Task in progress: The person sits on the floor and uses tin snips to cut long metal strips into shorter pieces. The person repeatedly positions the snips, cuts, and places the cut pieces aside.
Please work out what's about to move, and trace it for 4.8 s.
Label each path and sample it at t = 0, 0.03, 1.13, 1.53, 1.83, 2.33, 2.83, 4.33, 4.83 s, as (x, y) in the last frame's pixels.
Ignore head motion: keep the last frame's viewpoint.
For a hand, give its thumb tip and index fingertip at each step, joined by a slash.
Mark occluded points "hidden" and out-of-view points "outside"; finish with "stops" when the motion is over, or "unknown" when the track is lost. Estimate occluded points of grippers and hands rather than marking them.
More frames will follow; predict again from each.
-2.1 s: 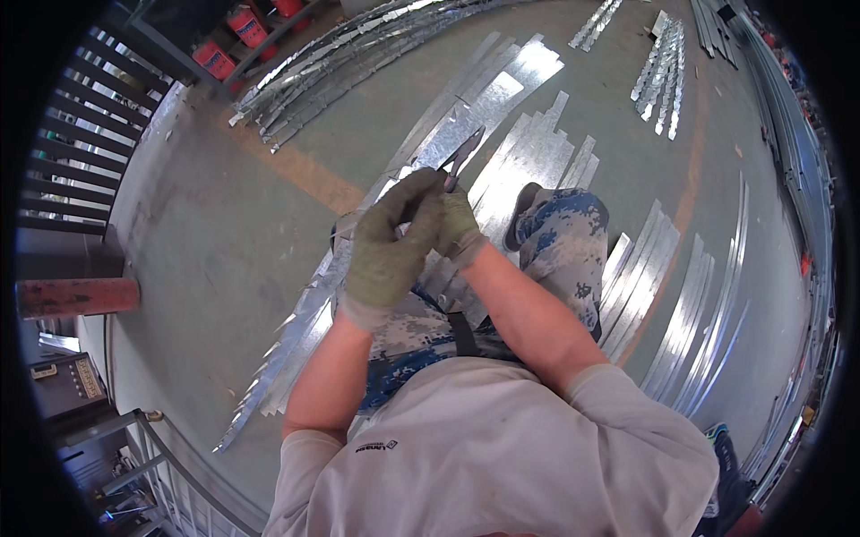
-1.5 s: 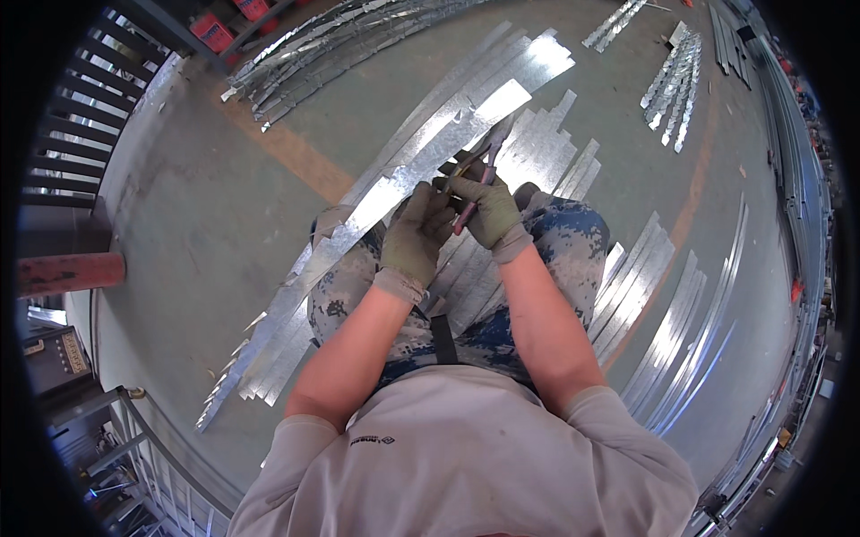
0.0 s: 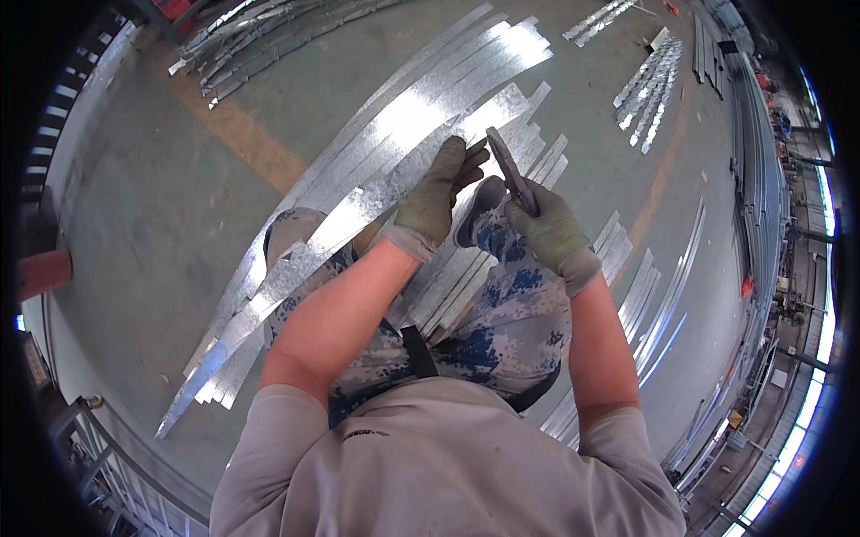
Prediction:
pliers with red and yellow handles: (515, 180) (514, 180) (520, 182) (510, 179) (499, 179) (502, 176) (495, 177) (482, 189) (485, 190)
long notched galvanized metal strip: (328, 236) (328, 237) (329, 235) (318, 248) (303, 256) (309, 258) (334, 233) (346, 231) (347, 228)
left hand: (453, 140)/(470, 140) (453, 140)/(470, 140) (458, 140)/(482, 147) (455, 146)/(475, 152) (449, 147)/(461, 145) (430, 136)/(445, 133) (422, 142)/(437, 137) stops
right hand: (506, 208)/(507, 198) (507, 208)/(507, 198) (520, 227)/(512, 177) (518, 235)/(530, 171) (514, 226)/(525, 168) (513, 228)/(518, 165) (516, 233)/(507, 175) (496, 233)/(484, 197) (497, 231)/(487, 193)

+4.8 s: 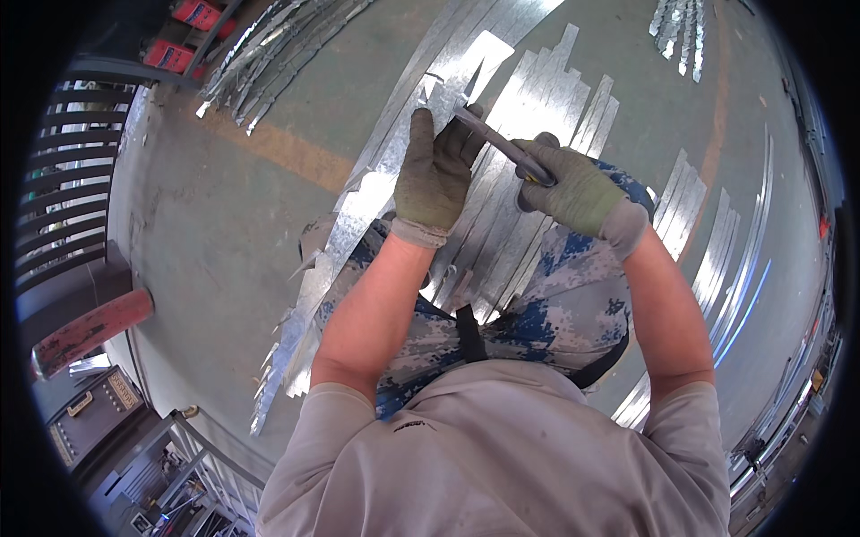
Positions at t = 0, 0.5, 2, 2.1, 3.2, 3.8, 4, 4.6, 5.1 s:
pliers with red and yellow handles: (508, 149) (511, 148) (525, 151) (527, 149) (500, 207) (473, 214) (465, 211) (464, 208) (462, 198)
long notched galvanized metal strip: (352, 222) (355, 221) (367, 202) (367, 204) (325, 260) (319, 271) (319, 270) (324, 266) (327, 261)
left hand: (415, 118)/(443, 109) (416, 119)/(442, 110) (425, 124)/(445, 117) (426, 124)/(445, 117) (375, 201)/(387, 179) (351, 194)/(366, 185) (359, 194)/(369, 189) (363, 193)/(381, 182) (362, 188)/(391, 173)
right hand: (528, 191)/(512, 151) (527, 187)/(518, 162) (550, 187)/(521, 180) (553, 184)/(522, 181) (502, 252)/(482, 218) (474, 256)/(465, 231) (467, 245)/(467, 229) (465, 259)/(460, 192) (481, 248)/(466, 186)

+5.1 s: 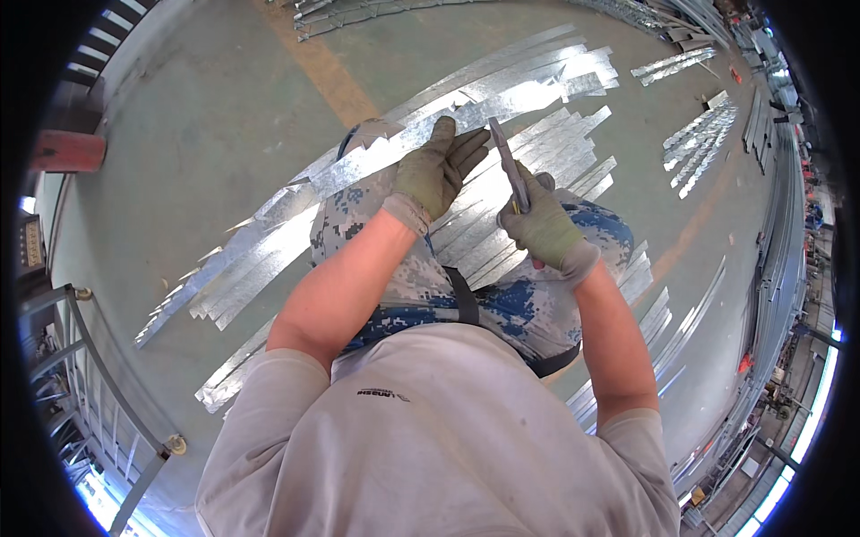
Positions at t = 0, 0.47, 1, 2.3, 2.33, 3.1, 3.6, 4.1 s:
pliers with red and yellow handles: (511, 170) (514, 170) (508, 165) (502, 179) (499, 180) (491, 173) (492, 171) (505, 179)
left hand: (444, 117)/(460, 123) (445, 118)/(466, 125) (447, 115)/(463, 124) (437, 115)/(451, 117) (437, 116)/(451, 117) (433, 121)/(446, 121) (432, 120)/(445, 122) (431, 124)/(440, 125)
right hand: (510, 215)/(513, 165) (506, 218)/(508, 165) (512, 206)/(517, 183) (499, 214)/(508, 188) (495, 213)/(505, 188) (490, 205)/(495, 184) (493, 204)/(495, 184) (501, 204)/(491, 195)

